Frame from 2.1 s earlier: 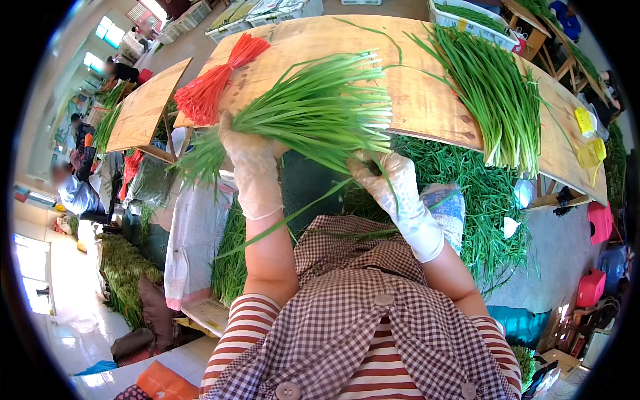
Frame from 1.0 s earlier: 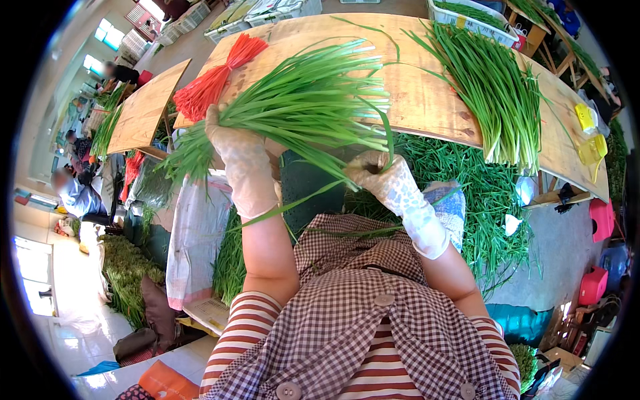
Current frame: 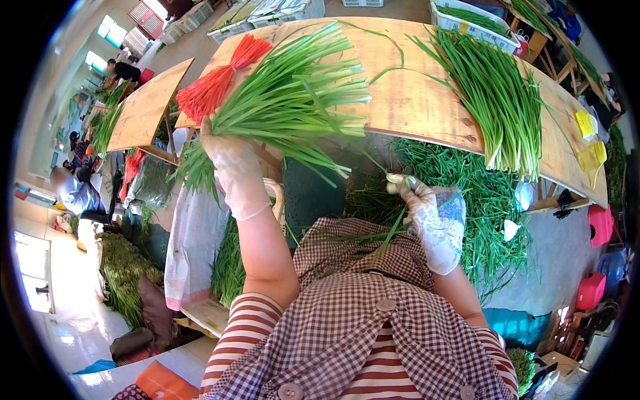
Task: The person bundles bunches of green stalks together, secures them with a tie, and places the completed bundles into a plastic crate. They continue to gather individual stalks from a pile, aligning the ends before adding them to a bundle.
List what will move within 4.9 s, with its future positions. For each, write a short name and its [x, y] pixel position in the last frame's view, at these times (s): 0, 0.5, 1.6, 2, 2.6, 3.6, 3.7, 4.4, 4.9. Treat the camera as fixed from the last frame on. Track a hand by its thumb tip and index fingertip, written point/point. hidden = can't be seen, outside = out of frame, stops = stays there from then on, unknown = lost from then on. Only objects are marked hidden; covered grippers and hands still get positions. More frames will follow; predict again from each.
large bunch of green chive stalks: [276, 104] [274, 142] [298, 133] [288, 135] [289, 135] [307, 134] [308, 132] [307, 136] [293, 129]
left hand: [205, 118]/[218, 105] [216, 130]/[232, 117] [229, 124]/[239, 135] [220, 133]/[231, 139] [222, 131]/[235, 138] [230, 125]/[241, 137] [233, 123]/[245, 134] [226, 119]/[244, 119] [213, 128]/[226, 143]
right hand: [397, 183]/[392, 175] [400, 158]/[398, 143] [364, 172]/[369, 145] [416, 170]/[418, 159] [441, 161]/[438, 161] [377, 175]/[372, 164] [371, 174]/[363, 164] [428, 192]/[416, 186] [357, 187]/[351, 185]

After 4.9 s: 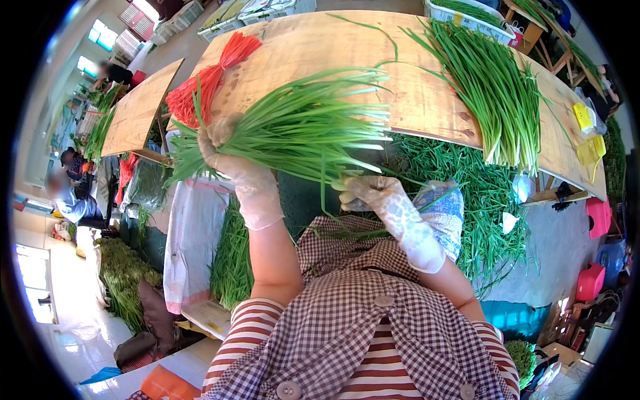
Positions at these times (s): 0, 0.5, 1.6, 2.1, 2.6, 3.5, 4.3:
large bunch of green chive stalks: [285, 128] [279, 139] [289, 162] [269, 170] [287, 168] [278, 189] [275, 197]
left hand: [203, 130]/[217, 146] [207, 135]/[216, 149] [214, 145]/[224, 154] [188, 160]/[201, 167] [203, 154]/[215, 163] [188, 183]/[204, 181] [188, 187]/[198, 187]
right hand: [353, 186]/[346, 183] [425, 172]/[425, 167] [364, 178]/[355, 175] [456, 187]/[453, 177] [373, 180]/[372, 175] [431, 165]/[432, 155] [438, 189]/[428, 188]

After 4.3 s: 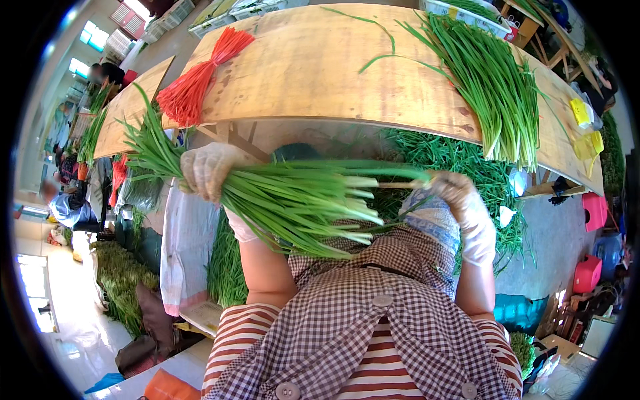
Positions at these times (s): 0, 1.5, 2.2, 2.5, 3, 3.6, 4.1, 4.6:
large bunch of green chive stalks: [272, 195] [272, 192] [276, 198] [269, 173] [278, 172] [284, 174] [271, 175] [289, 178]
left hand: [182, 187]/[193, 187] [181, 182]/[192, 184] [184, 164]/[198, 173] [186, 163]/[201, 168] [191, 164]/[204, 168] [200, 158]/[214, 164] [184, 165]/[198, 171] [203, 153]/[217, 161]
right hand: [436, 184]/[426, 183] [405, 185]/[403, 163] [360, 192]/[355, 160] [425, 153]/[421, 147] [369, 187]/[369, 178] [350, 180]/[352, 167] [417, 170]/[416, 161] [386, 161]/[382, 151]

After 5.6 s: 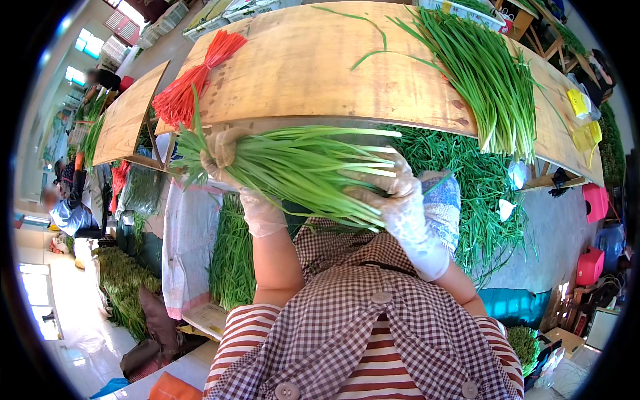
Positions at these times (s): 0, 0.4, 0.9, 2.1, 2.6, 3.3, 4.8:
large bunch of green chive stalks: [288, 168] [285, 158] [273, 156] [275, 163] [258, 151] [269, 148] [273, 151]
left hand: [203, 151]/[215, 160] [206, 141]/[217, 153] [198, 144]/[213, 157] [203, 136]/[215, 144] [179, 154]/[186, 161] [191, 146]/[203, 158] [196, 146]/[205, 153]
right hand: [352, 194]/[353, 173] [382, 170]/[376, 156] [376, 168]/[380, 148] [375, 156]/[368, 148] [431, 176]/[428, 162] [392, 161]/[393, 154] [438, 183]/[427, 182]

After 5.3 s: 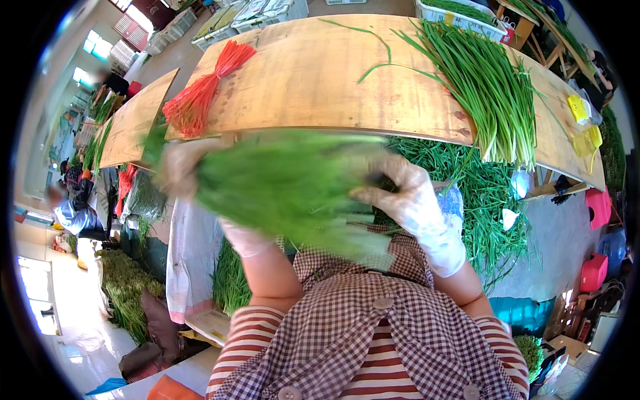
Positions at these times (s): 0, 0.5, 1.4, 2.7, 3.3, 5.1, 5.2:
large bunch of green chive stalks: [270, 188] [239, 184] [340, 88] [358, 74] stops
left hand: [167, 160]/[179, 161] [153, 122]/[160, 138] [281, 53]/[279, 57] [301, 130]/[309, 133] [322, 142]/[331, 145] [339, 135]/[346, 139] [337, 136]/[344, 140]
right hand: [362, 193]/[365, 164] [370, 248]/[360, 244] [369, 108]/[376, 86] [342, 143]/[347, 145] [394, 186]/[393, 177] [364, 157]/[365, 156] [366, 163]/[366, 162]

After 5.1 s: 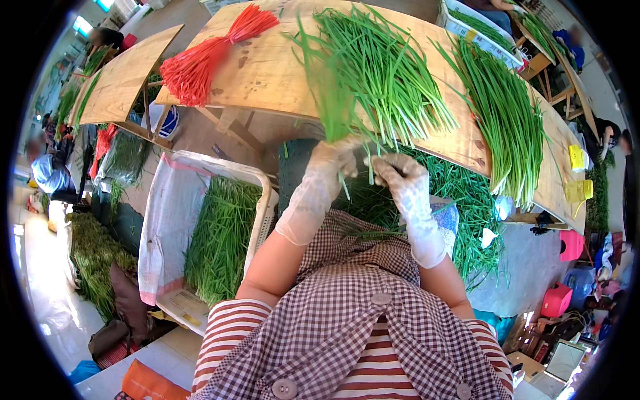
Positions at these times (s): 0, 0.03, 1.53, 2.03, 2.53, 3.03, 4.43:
small handful of green chive stalks: [331, 100] [329, 100] [318, 95] [320, 98] [321, 110] [313, 103] [323, 90]
left hand: [357, 135]/[363, 139] [354, 135]/[360, 140] [328, 113]/[346, 111] [334, 124]/[358, 123] [348, 152]/[357, 145] [336, 127]/[343, 126] [352, 113]/[354, 123]
right hand: [378, 163]/[378, 161] [380, 169]/[378, 167] [395, 176]/[398, 167] [364, 173]/[379, 158] [353, 158]/[355, 141] [344, 180]/[340, 163] [378, 133]/[388, 138]

